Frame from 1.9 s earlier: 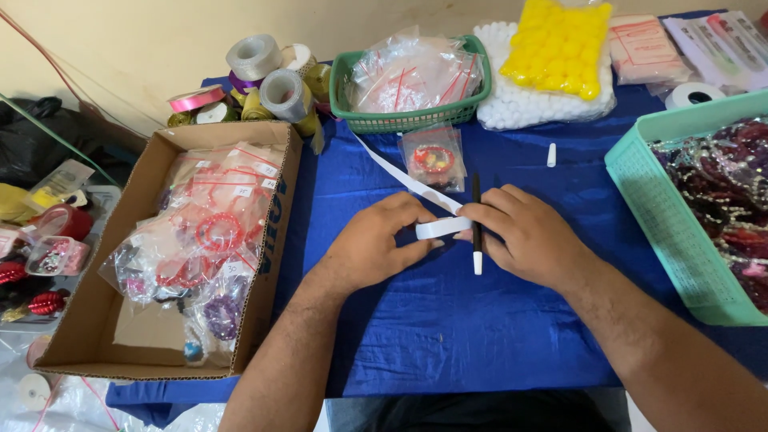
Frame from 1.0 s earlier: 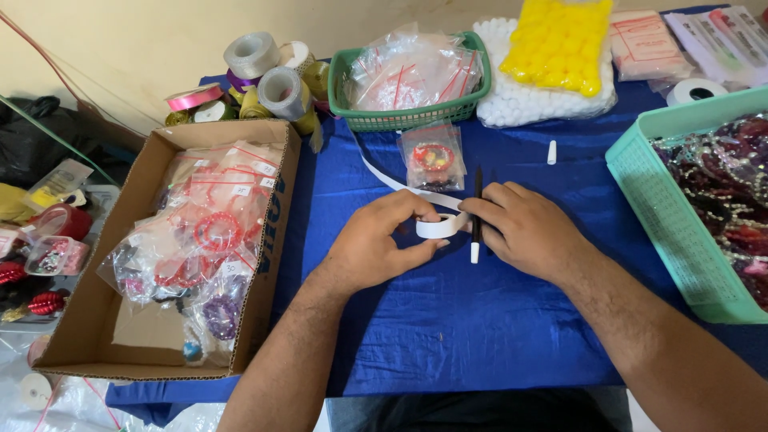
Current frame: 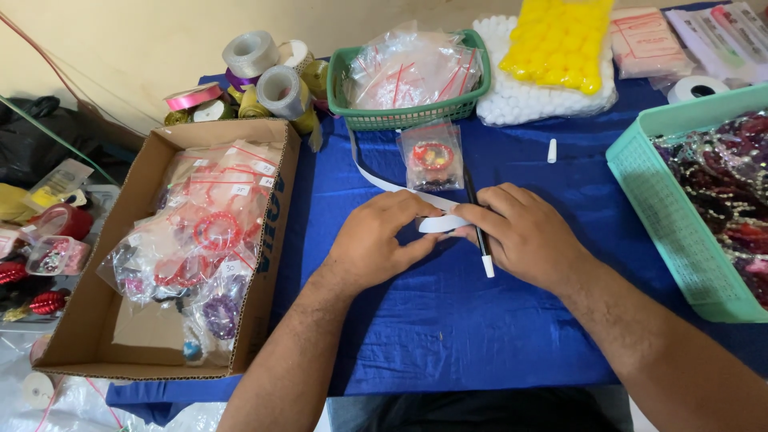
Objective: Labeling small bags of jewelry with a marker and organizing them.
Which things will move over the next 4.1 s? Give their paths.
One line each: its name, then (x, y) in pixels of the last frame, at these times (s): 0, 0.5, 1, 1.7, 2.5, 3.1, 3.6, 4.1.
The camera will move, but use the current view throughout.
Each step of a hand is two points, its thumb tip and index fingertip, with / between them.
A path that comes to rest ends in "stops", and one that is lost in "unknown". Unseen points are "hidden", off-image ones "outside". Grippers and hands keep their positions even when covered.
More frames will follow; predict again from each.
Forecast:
black marker with white end: (478, 223) (479, 217) (475, 217) (477, 214) (532, 221) (504, 243) stops
left hand: (436, 241)/(435, 217) (438, 237)/(435, 214) (440, 239)/(438, 219) (442, 246)/(439, 224) (441, 249)/(430, 231) stops
right hand: (463, 238)/(459, 210) (467, 232)/(462, 208) (462, 235)/(456, 210) (462, 236)/(457, 207) (513, 205)/(483, 194) (465, 244)/(465, 233) stops

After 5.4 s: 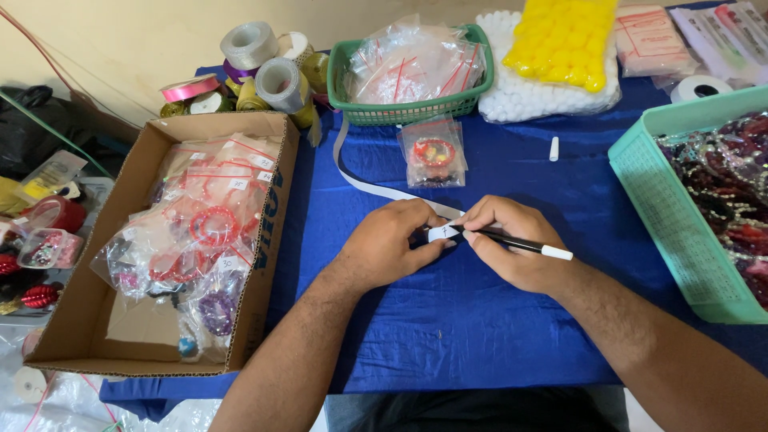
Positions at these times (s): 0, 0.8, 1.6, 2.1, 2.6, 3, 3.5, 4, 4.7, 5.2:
black marker with white end: (510, 241) (535, 226) (556, 192) (569, 171) stops
small clear bag with red bracelet: (433, 152) (433, 152) (433, 152) (433, 152) (433, 152) (433, 152) (433, 152) (436, 154) (432, 213) (435, 219)
left hand: (444, 249)/(433, 232) (447, 246)/(437, 228) (449, 245)/(444, 226) (445, 249)/(447, 217) (443, 241)/(447, 215) (445, 241)/(445, 214) (459, 262)/(452, 234) (435, 198)/(425, 164) (431, 197)/(404, 173) (437, 204)/(411, 176)
right hand: (473, 236)/(473, 228) (487, 206)/(492, 195) (545, 170)/(544, 151) (452, 236)/(459, 210) (458, 230)/(465, 209) (464, 225)/(468, 215) (482, 202)/(491, 189) (480, 202)/(490, 190) (472, 215)/(468, 214) (466, 226)/(470, 222)

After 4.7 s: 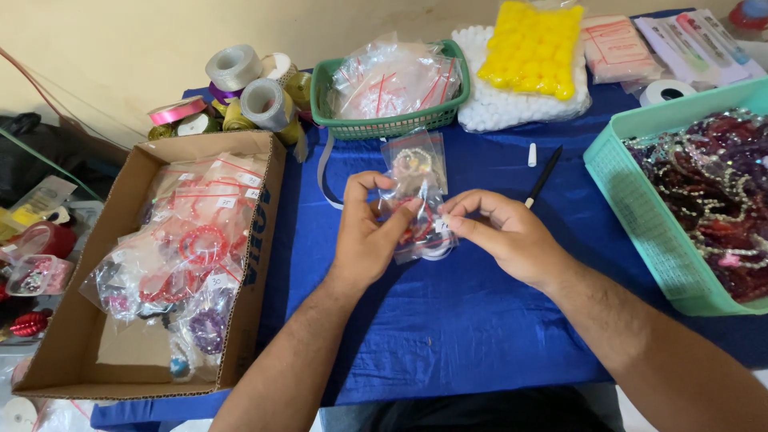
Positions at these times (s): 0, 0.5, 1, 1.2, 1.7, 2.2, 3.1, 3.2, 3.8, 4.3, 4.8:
white label sticker roll: (436, 248) (436, 248) (436, 248) (436, 248) (436, 248) (436, 248) (436, 248) (436, 248) (436, 248) (435, 230) (429, 238)
black marker with white end: (544, 176) (544, 176) (544, 176) (544, 176) (544, 176) (544, 176) (544, 176) (544, 176) (531, 204) (482, 205) (453, 214)
small clear bag with red bracelet: (416, 222) (419, 228) (421, 225) (423, 224) (427, 224) (331, 142) (206, 205) (213, 198) (202, 199) stops
left hand: (415, 207)/(388, 185) (421, 213)/(395, 187) (413, 210)/(369, 161) (412, 208)/(370, 161) (419, 214)/(388, 161) (317, 110)/(285, 65) (223, 210)/(195, 184) (228, 203)/(207, 172) (433, 234)/(432, 212) (431, 254)/(427, 235) (440, 262)/(430, 235)
right hand: (455, 223)/(451, 222) (450, 234)/(454, 230) (454, 226)/(464, 212) (447, 234)/(462, 211) (446, 232)/(461, 211) (479, 200)/(491, 190) (477, 197)/(488, 190) (480, 198)/(491, 190) (522, 181)/(550, 154) (482, 210)/(470, 195) (450, 254)/(449, 233)

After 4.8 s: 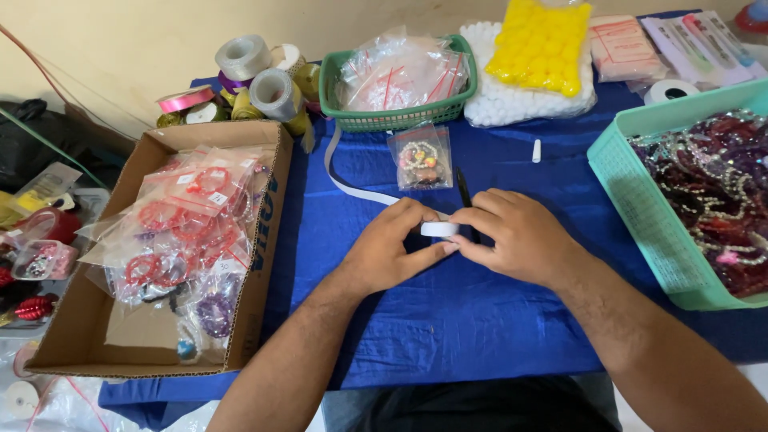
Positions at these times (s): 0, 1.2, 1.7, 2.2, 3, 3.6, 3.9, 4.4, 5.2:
black marker with white end: (466, 202) (475, 199) (472, 203) (470, 204) (470, 199) (460, 206) (459, 209) (480, 180) (518, 228)
left hand: (449, 251)/(440, 225) (436, 243)/(440, 216) (431, 244)/(431, 221) (437, 247)/(432, 224) (437, 242)/(436, 218) (447, 251)/(445, 223) (448, 260)/(447, 235) (445, 253)/(438, 232) (444, 249)/(439, 224)
right hand: (459, 244)/(459, 222) (468, 236)/(468, 217) (464, 240)/(461, 221) (458, 247)/(458, 220) (459, 225)/(461, 216) (466, 226)/(451, 216) (462, 211)/(448, 216) (486, 209)/(470, 180) (486, 220)/(469, 215)

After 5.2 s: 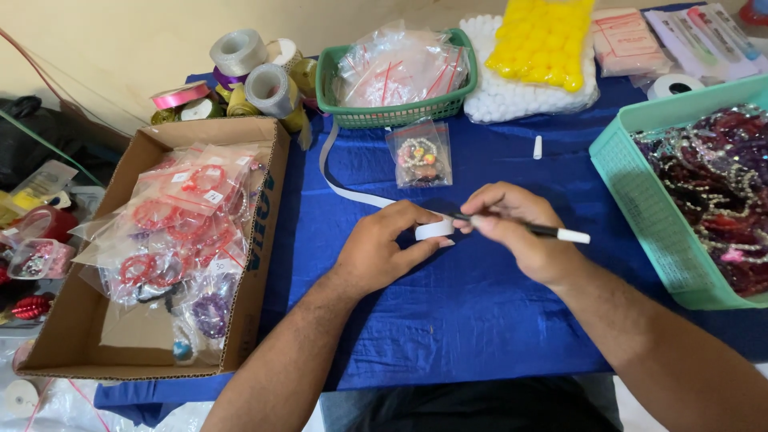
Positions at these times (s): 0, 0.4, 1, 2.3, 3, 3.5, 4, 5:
black marker with white end: (518, 227) (512, 240) (504, 243) (503, 243) (509, 237) (509, 238) stops
right hand: (486, 219)/(469, 214) (467, 240)/(465, 234) stops

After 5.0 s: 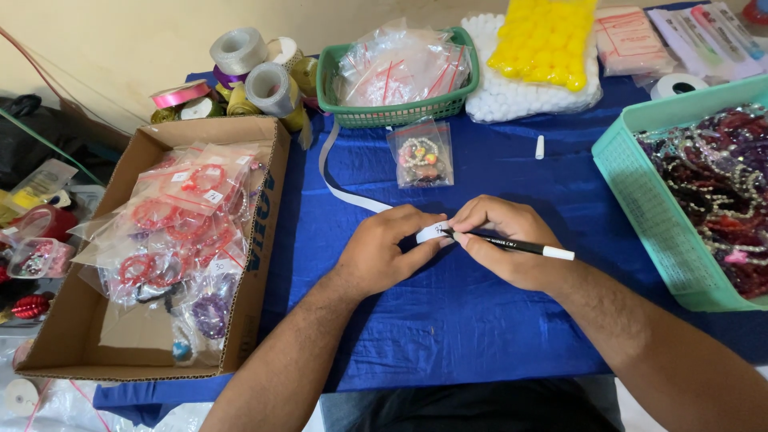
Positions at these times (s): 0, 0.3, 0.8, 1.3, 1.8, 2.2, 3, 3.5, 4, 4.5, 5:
white label sticker roll: (432, 232) (434, 228) (435, 222) (437, 225) (441, 222) (440, 223) (449, 232) (448, 239) stops
black marker with white end: (508, 244) (520, 235) (556, 172) (550, 170) (543, 168) stops
small clear bag with pearl bracelet: (421, 155) (421, 155) (421, 155) (421, 155) (421, 155) (421, 155) (421, 155) (421, 155) (401, 179) (424, 204) (425, 207)
left hand: (441, 247)/(445, 220) (442, 247)/(446, 220) (439, 239)/(440, 213) (440, 247)/(442, 210) (440, 241)/(447, 202) (438, 242)/(444, 204) (443, 259)/(456, 243) (441, 218)/(423, 176) (403, 188)/(364, 151) (423, 203)/(394, 166) (425, 208)/(391, 165)
right hand: (464, 239)/(464, 234) (473, 222)/(474, 216) (567, 168)/(555, 140) (518, 182)/(514, 163) (444, 232)/(453, 208) (447, 230)/(455, 211) (471, 202)/(480, 185) (467, 206)/(476, 188) (474, 210)/(476, 200) (460, 218)/(457, 220) (454, 224)/(460, 224)

